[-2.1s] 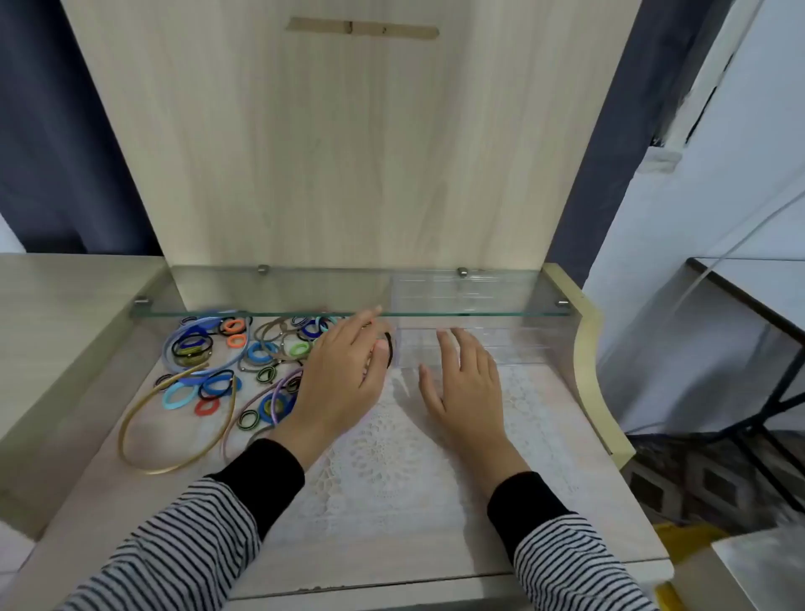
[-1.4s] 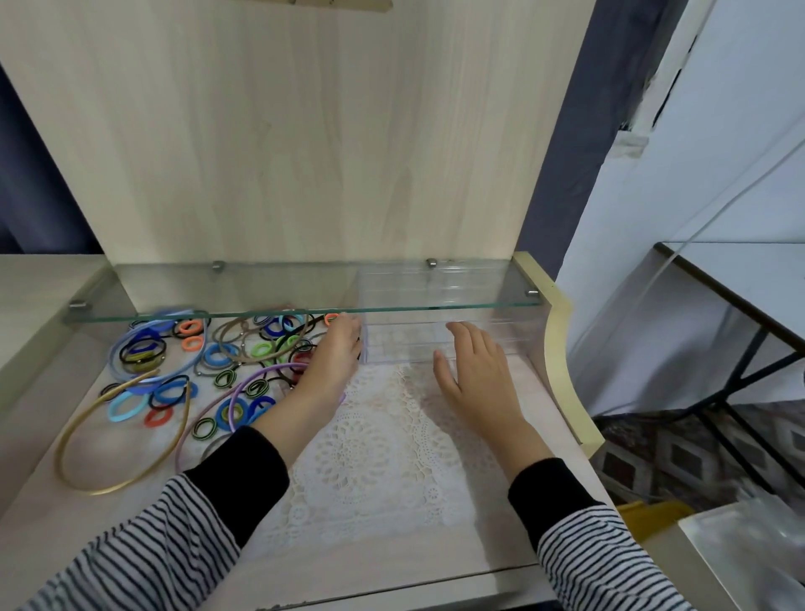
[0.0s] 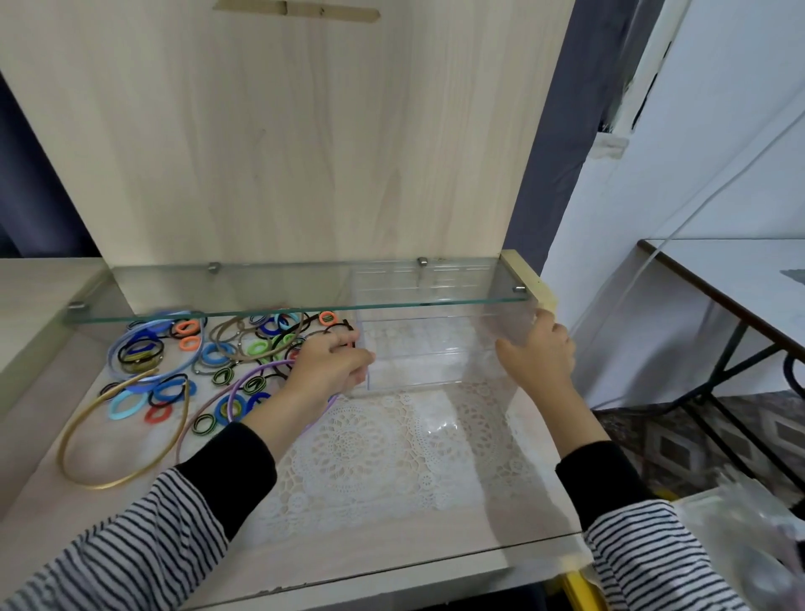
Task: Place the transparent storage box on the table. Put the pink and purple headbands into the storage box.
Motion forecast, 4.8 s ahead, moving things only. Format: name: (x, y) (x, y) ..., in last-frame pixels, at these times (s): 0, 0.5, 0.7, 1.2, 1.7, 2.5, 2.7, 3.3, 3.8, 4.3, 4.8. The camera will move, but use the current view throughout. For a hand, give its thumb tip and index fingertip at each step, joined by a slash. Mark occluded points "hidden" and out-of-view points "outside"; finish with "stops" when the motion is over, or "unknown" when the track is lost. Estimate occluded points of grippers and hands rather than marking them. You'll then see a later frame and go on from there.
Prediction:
transparent storage box drawer: (438, 355) (446, 385) (446, 394) (441, 395) (443, 392) (452, 392) stops
purple headband: (274, 393) (274, 393) (274, 393) (274, 393) (274, 393) (274, 393) (274, 393) (278, 400) (279, 365) (285, 360) (298, 350)
pink headband: (223, 426) (223, 426) (223, 426) (223, 426) (223, 426) (223, 426) (223, 426) (228, 441) (233, 432) (250, 426) (243, 433)
left hand: (372, 355)/(359, 335) (375, 388)/(361, 358) (377, 398)/(366, 368) (375, 399)/(361, 374) (377, 390)/(361, 369) (240, 425)/(249, 403) (225, 448)/(231, 422) (211, 495)/(212, 487) (210, 479)/(219, 476) (198, 475)/(226, 467) (181, 464)/(213, 463)
right hand: (506, 341)/(540, 316) (520, 373)/(553, 346) (519, 384)/(553, 360) (517, 387)/(541, 368) (516, 376)/(538, 358) (310, 394)/(303, 375) (263, 427)/(261, 410) (235, 431)/(238, 411) (262, 387)/(249, 367) (271, 342)/(254, 340) (296, 309)/(292, 302)

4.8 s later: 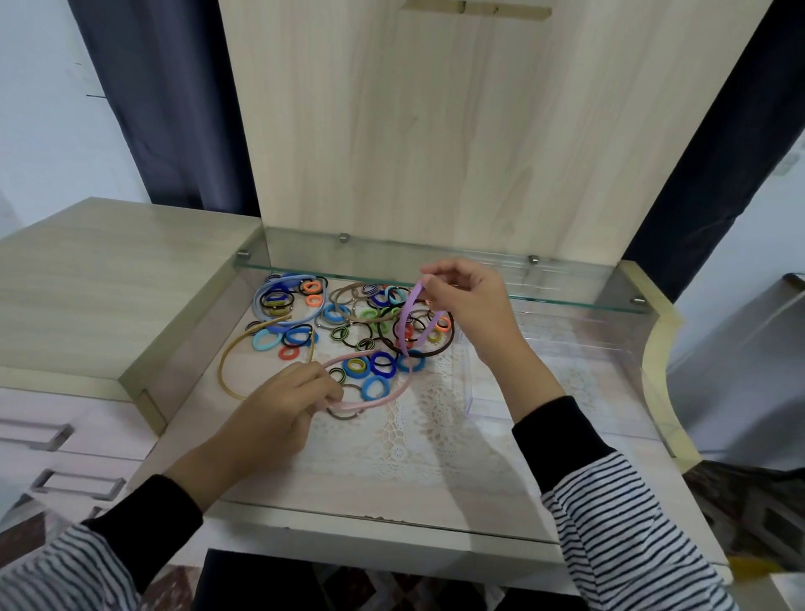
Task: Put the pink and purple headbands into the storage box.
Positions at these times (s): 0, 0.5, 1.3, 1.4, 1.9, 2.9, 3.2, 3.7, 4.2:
purple headband: (420, 319) (477, 305) (570, 360) (566, 363) (555, 385) stops
pink headband: (365, 380) (399, 348) (456, 305) (463, 302) (524, 308) (585, 354) (570, 345) (560, 371) (556, 386)
left hand: (315, 394)/(337, 400) (376, 343)/(390, 345) (444, 279)/(452, 289) (453, 275)/(463, 281) (545, 269)/(562, 270) (619, 319)/(599, 305) (557, 333)/(548, 321) (524, 349)/(523, 345) (521, 381)/(518, 358)
right hand: (426, 281)/(423, 274) (496, 250)/(496, 248) (609, 335)/(603, 324) (612, 342)/(605, 332) (611, 375)/(603, 369) (602, 316)/(595, 313) (603, 307)/(597, 306) (600, 339)/(589, 338) (599, 359)/(588, 356)

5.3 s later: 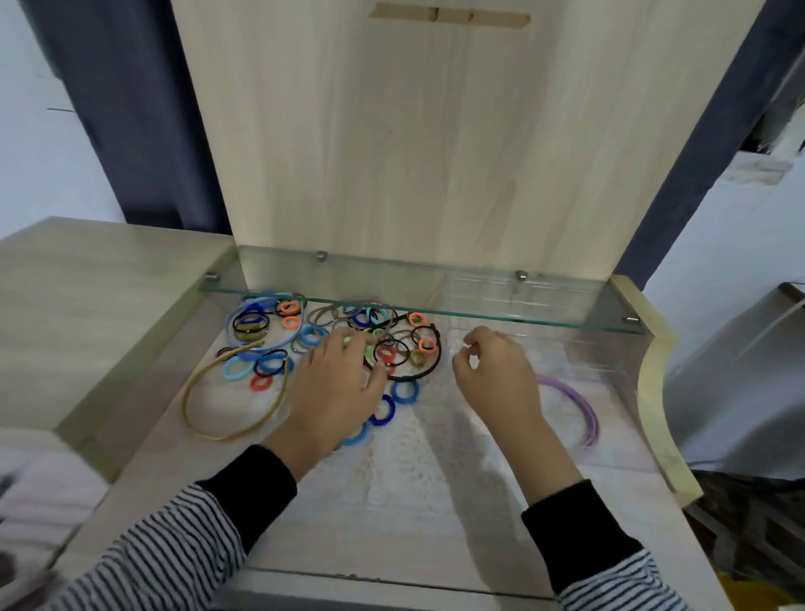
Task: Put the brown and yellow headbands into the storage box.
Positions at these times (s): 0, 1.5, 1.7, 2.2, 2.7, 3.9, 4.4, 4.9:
dark brown headband: (402, 348) (392, 354) (386, 346) (374, 324) (435, 331) (551, 400) (545, 411) (545, 411)
yellow headband: (235, 391) (232, 382) (240, 370) (293, 332) (338, 342) (519, 355) (550, 372) (557, 385)
left hand: (376, 363)/(371, 344) (228, 427)/(233, 425) (239, 401)/(247, 401) (277, 332)/(291, 329) (332, 300)/(354, 295) (531, 300)/(547, 301) (564, 316)/(564, 320) (565, 332)/(565, 324)
right hand: (465, 347)/(468, 337) (382, 368)/(379, 362) (386, 353)/(377, 346) (409, 322)/(399, 326) (467, 292)/(453, 295) (599, 374)/(584, 382) (602, 336)/(582, 363) (593, 365)/(591, 362)

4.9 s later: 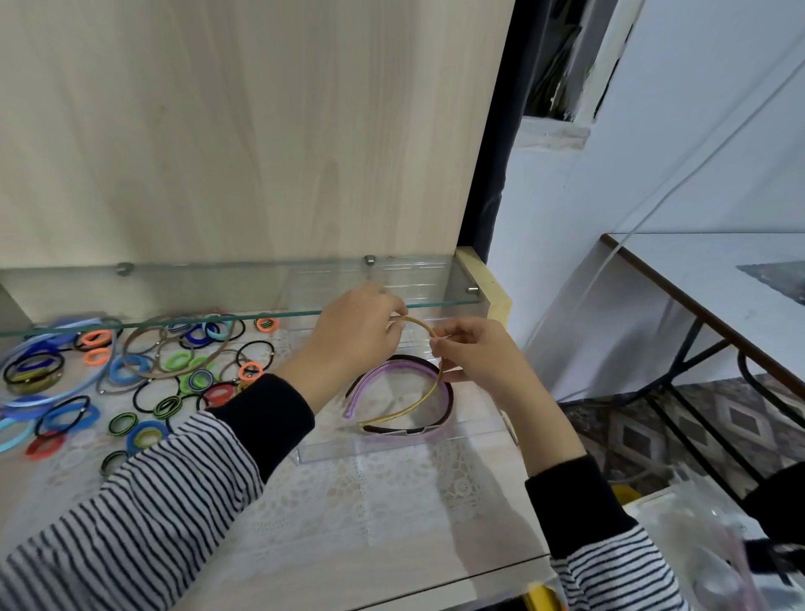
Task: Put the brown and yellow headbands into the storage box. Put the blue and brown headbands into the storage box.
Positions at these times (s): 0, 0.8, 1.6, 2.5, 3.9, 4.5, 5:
yellow headband: (400, 370) (407, 391) (404, 394) stops
light brown headband: (175, 346) (175, 346) (175, 346) (175, 346) (165, 347) (156, 355) (157, 339)
light blue headband: (53, 365) (53, 365) (53, 365) (53, 365) (49, 370) (49, 386) (56, 355)
left hand: (404, 314)/(407, 305) (366, 368)/(374, 358) (383, 381)/(390, 363) (374, 379)/(378, 357) (36, 410)/(53, 393) (39, 399)/(68, 389) (25, 348)/(59, 347)
right hand: (433, 342)/(433, 340) (455, 378)/(448, 383) (462, 378)/(461, 392) (428, 355)/(439, 347) (141, 387)/(150, 372) (167, 380)/(161, 382) (182, 329)/(170, 332)

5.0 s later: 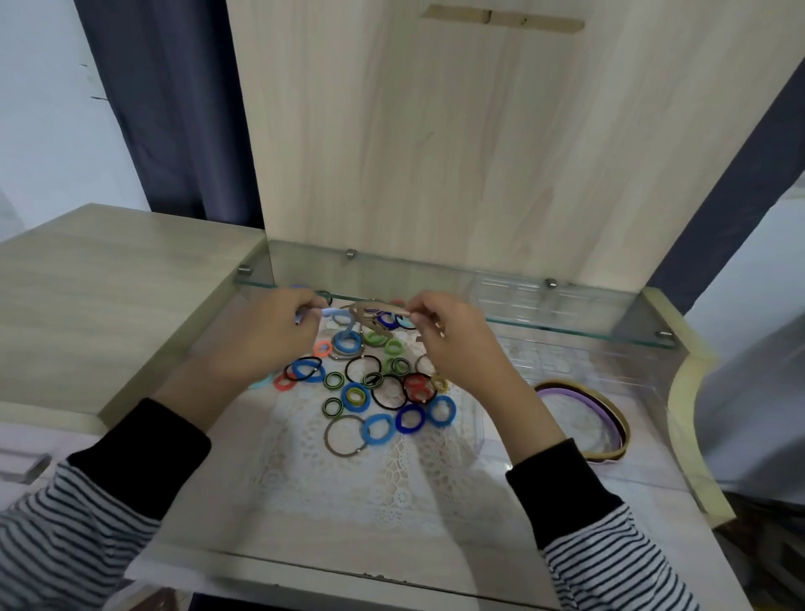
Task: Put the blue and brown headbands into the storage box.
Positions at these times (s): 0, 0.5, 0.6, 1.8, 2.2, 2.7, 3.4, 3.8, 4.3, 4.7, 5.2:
light brown headband: (390, 316) (444, 311) (462, 310) (581, 415) stops
light blue headband: (321, 312) (407, 329) (417, 324) (572, 380) (571, 380) (587, 385) (597, 390) (604, 383) (578, 415) stops
left hand: (315, 303)/(327, 307) (383, 287)/(394, 293) (396, 285)/(407, 288) (567, 347)/(570, 342) (572, 348)/(552, 330) (607, 355)/(588, 331) (576, 348)/(577, 350) (549, 359)/(548, 363) (532, 394)/(536, 386) (535, 399)/(537, 389) (546, 407)/(558, 393)
right hand: (416, 313)/(405, 313) (470, 283)/(460, 289) (490, 282)/(481, 285) (637, 409)/(628, 417) (628, 423)/(622, 420) (621, 387)/(609, 387) (621, 377)/(629, 365) (640, 368)/(644, 362) (615, 402)/(607, 398) (619, 406)/(601, 395) (627, 411)/(615, 401)

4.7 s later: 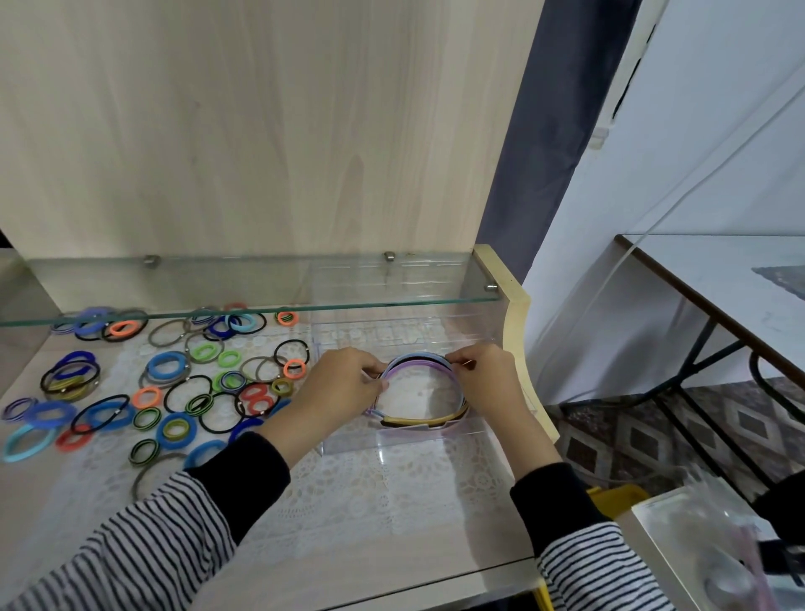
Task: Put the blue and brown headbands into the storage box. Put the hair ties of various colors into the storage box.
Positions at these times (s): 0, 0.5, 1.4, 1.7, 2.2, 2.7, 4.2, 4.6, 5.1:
transparent storage box drawer: (416, 403) (416, 403) (416, 403) (416, 403) (416, 403) (414, 406) (412, 402) (408, 379) (408, 372)
light blue headband: (416, 387) (415, 387) (414, 395) (413, 394) (413, 395) (405, 404) stops
left hand: (383, 378)/(387, 367) (391, 383)/(403, 366) (393, 386)/(395, 377) (370, 375)/(405, 358) (370, 376)/(407, 363) (365, 376)/(378, 350) (341, 431)/(314, 378) (337, 407)/(311, 354) (333, 393)/(306, 344)
right hand: (461, 363)/(446, 357) (468, 367)/(459, 359) (467, 376)/(457, 372) (467, 371)/(460, 368) (466, 372)/(460, 366) (480, 362)/(473, 366) (478, 421)/(525, 378) (479, 400)/(526, 359) (479, 387)/(529, 347)

